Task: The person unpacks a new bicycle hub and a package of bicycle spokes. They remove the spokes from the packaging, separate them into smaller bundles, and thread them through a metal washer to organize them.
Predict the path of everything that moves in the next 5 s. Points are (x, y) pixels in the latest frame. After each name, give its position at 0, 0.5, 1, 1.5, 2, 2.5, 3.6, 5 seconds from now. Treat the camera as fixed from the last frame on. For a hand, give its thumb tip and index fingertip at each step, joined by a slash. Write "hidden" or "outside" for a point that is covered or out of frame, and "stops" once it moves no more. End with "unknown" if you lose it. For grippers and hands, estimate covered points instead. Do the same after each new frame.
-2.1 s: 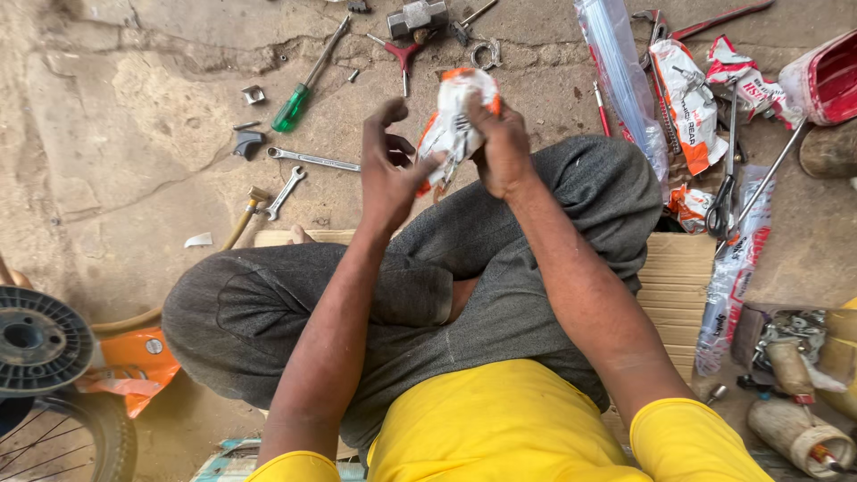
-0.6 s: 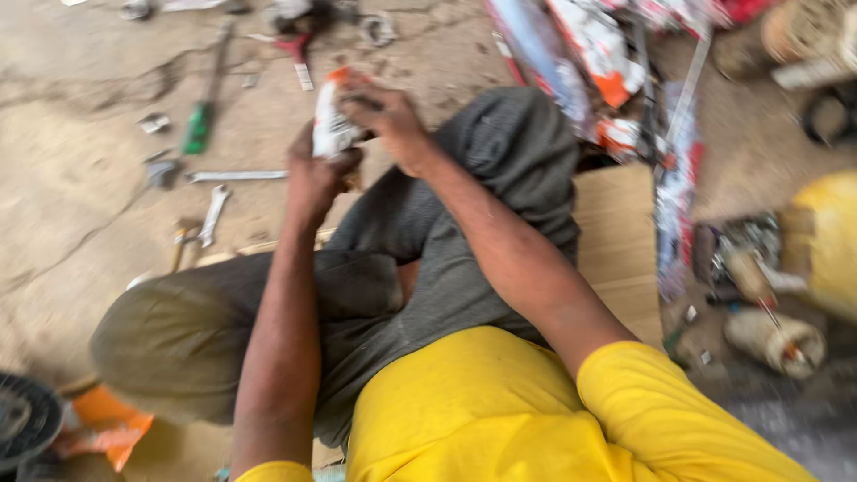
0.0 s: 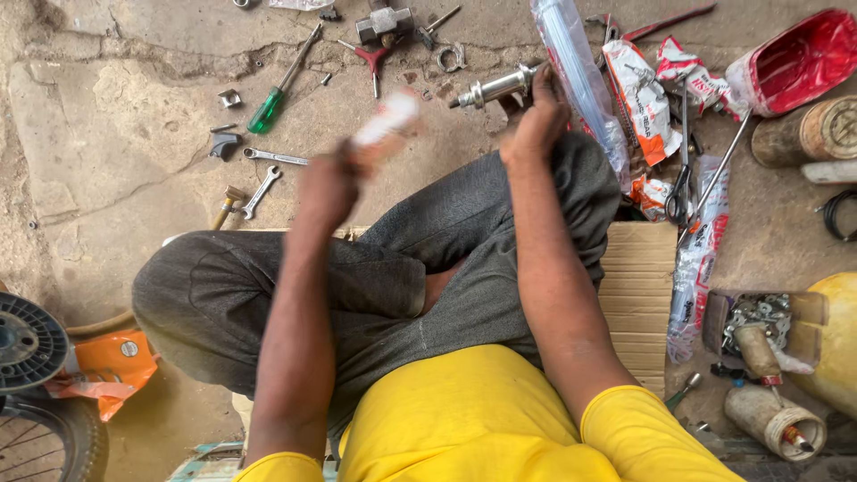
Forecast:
orange and white hub wrapper: (383, 131) (154, 385) (169, 398) stops
silver bicycle hub: (498, 87) (452, 122) (406, 176) (415, 161) (521, 77) (499, 74) stops
orange and white hub wrapper: (641, 102) (641, 102) (641, 102) (641, 102) (641, 102) (673, 90) (403, 112) (453, 147)
left hand: (358, 163)/(355, 149) (95, 361)/(59, 370) (424, 181)/(414, 149) (420, 177)/(412, 159) (508, 101)/(508, 70) (572, 96)/(564, 89) (327, 114)/(378, 88) (433, 176)/(426, 161)
right hand: (541, 72)/(528, 67) (475, 117)/(474, 97) (398, 172)/(402, 154) (406, 157)/(408, 127) (673, 102)/(704, 75) (681, 97)/(682, 94) (467, 102)/(471, 56) (468, 118)/(462, 115)

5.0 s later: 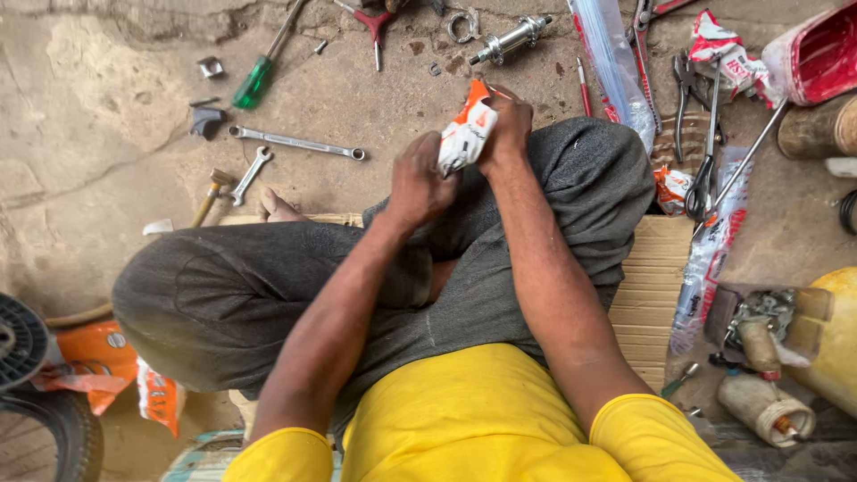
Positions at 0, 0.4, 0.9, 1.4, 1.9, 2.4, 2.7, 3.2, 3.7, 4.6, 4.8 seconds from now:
orange and white hub wrapper: (466, 131) (443, 147) (423, 170) (465, 124) (420, 172) (205, 313) (57, 411) stops
silver bicycle hub: hidden hidden hidden hidden (507, 96) (469, 149) (445, 160) (413, 155) (444, 126) (444, 121) (453, 137)
left hand: (442, 163)/(435, 146) (441, 170)/(431, 148) (435, 172)/(415, 143) (385, 185)/(386, 172) (369, 208)/(354, 238) (165, 298)/(107, 289) (457, 212)/(422, 154) (435, 170)/(427, 144) (422, 173)/(387, 105) (410, 160)/(404, 149) (422, 177)/(417, 179)
right hand: (482, 95)/(475, 92) (462, 124)/(468, 93) (446, 108)/(437, 122) (533, 64)/(511, 71) (550, 74)/(527, 72) (518, 102)/(499, 103) (488, 111)/(469, 112) (445, 170)/(432, 116) (488, 91)/(470, 88) (498, 105)/(478, 78) (486, 105)/(481, 91)

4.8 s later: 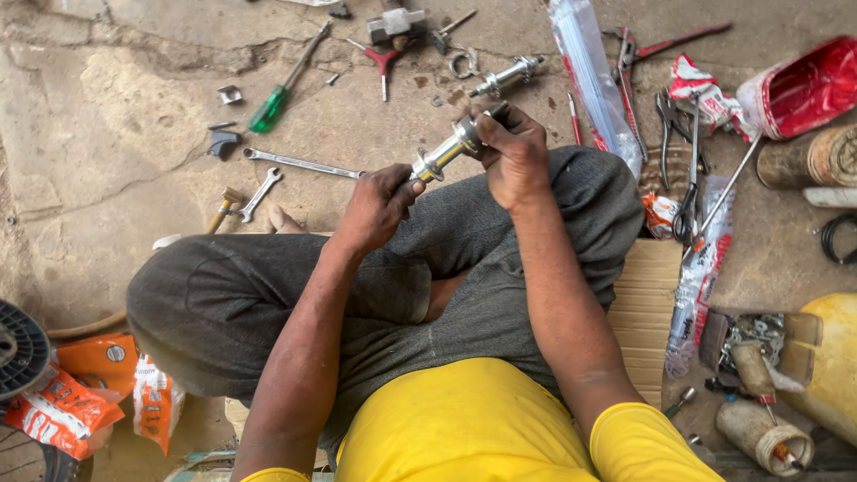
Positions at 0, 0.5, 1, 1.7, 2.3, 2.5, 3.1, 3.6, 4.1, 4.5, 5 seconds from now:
silver bicycle hub: (447, 150) (450, 160) (467, 149) (506, 122) (531, 93) (540, 84) stops
clear Mico spoke bag: (592, 83) (592, 83) (592, 83) (575, 57) outside outside (381, 69) (382, 15) (363, 75) (408, 64) (397, 63)
left hand: (420, 187)/(416, 190) (437, 196)/(432, 206) (457, 187)/(454, 193) (473, 124)/(476, 112) (516, 78)/(533, 48) (435, 17)/(441, 11) outside outside outside (430, 71)/(418, 59) (432, 80)/(418, 86)
right hand: (476, 117)/(471, 106) (463, 100)/(471, 97) (518, 96)/(512, 81) (577, 104)/(595, 80) (567, 44)/(565, 37) (504, 80)/(469, 79) (421, 174)/(422, 147) (445, 130)/(436, 122) (450, 100)/(434, 101) (406, 48)/(416, 1) (400, 15)/(401, 22)

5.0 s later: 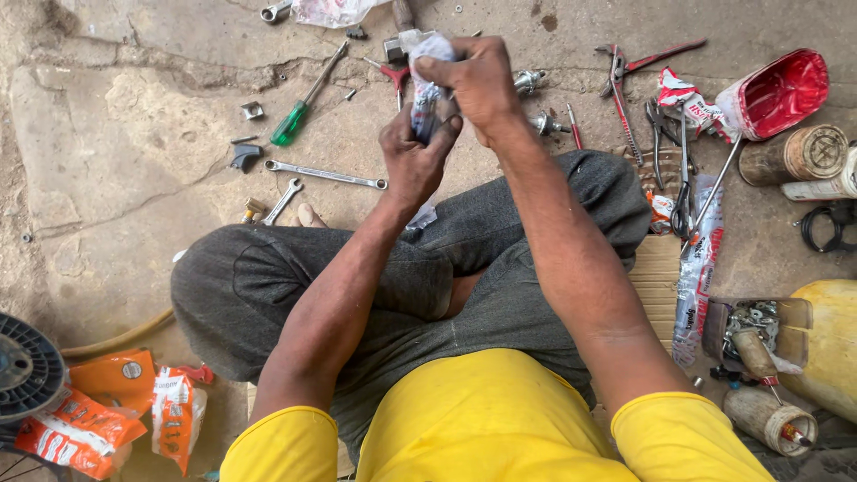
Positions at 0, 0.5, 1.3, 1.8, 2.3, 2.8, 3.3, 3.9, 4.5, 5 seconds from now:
clear Mico spoke bag: (426, 104) (454, 105) (419, 136) (382, 116) (373, 115) (408, 107) (414, 100) (449, 93) (453, 103) (452, 108)
left hand: (455, 118)/(441, 123) (466, 138)/(449, 148) (406, 105)/(424, 117) (304, 80)/(343, 56) (329, 101)/(342, 59) (324, 90)/(356, 78) (317, 90)/(366, 61) (305, 96)/(368, 59) (314, 92)/(350, 63) (300, 94)/(336, 80)
right hand: (426, 64)/(426, 70) (465, 96)/(441, 83) (469, 127)/(453, 138) (447, 163)/(425, 154) (517, 123)/(512, 100) (540, 110)/(532, 93) (580, 100)/(560, 82) (624, 93)/(606, 73) (617, 86)/(585, 87) (622, 82)/(588, 87)

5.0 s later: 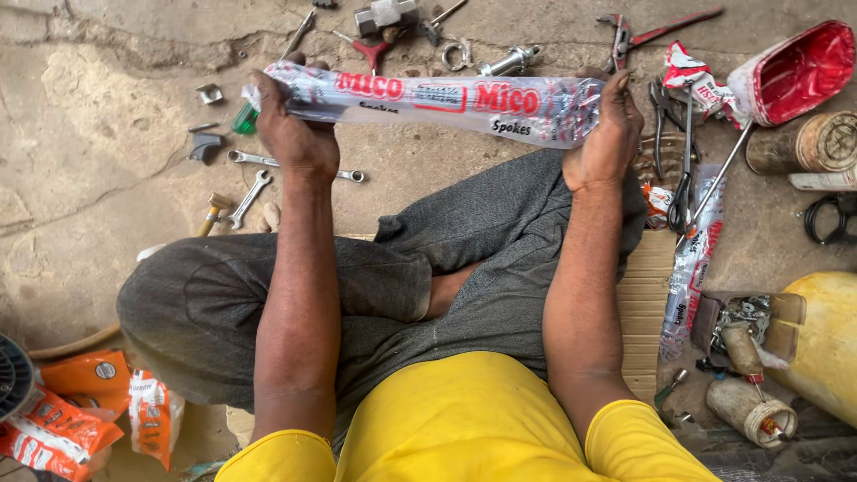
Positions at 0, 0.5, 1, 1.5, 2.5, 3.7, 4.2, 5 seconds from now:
clear Mico spoke bag: (428, 102) (437, 101) (436, 101) (439, 97) (477, 147) (411, 211) (456, 203) (352, 215)
bundle of steel spokes: hidden hidden hidden hidden hidden (451, 154) (484, 142) (553, 107)
long silver ring spanner: (274, 162) (274, 162) (274, 162) (274, 162) (293, 173) (262, 191) stops
left hand: (251, 80)/(294, 61) (240, 85)/(291, 58) (245, 86)/(283, 56) (245, 79)/(283, 48) (477, 157)/(461, 139) (452, 185)/(437, 161) (419, 189)/(416, 157) (278, 136)/(296, 117)
right hand: (627, 76)/(587, 77) (640, 82)/(600, 73) (638, 88)/(604, 74) (634, 84)/(604, 72) (516, 152)/(511, 134) (489, 178)/(477, 170) (508, 133)/(493, 117) (673, 82)/(646, 77)

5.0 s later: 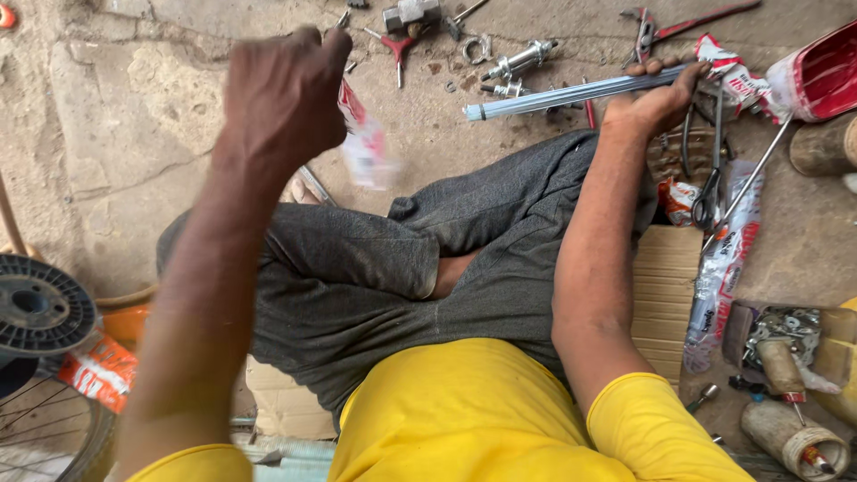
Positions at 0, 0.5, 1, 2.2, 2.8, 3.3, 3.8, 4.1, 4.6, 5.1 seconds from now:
clear Mico spoke bag: (359, 134) (205, 107) (42, 78) (63, 133) stops
bundle of steel spokes: (584, 92) (571, 100) (548, 105) (441, 180) (435, 207) (438, 205) (442, 205) (450, 194) (426, 186) (445, 193)
right hand: (711, 63)/(683, 59) (678, 52)/(657, 44) (655, 41)/(631, 29) (446, 99)/(439, 71) (440, 115)/(420, 97) (466, 139)/(456, 124) (478, 148)/(494, 147) (466, 89)/(481, 99) (454, 86)/(466, 95) (518, 19)/(527, 27)

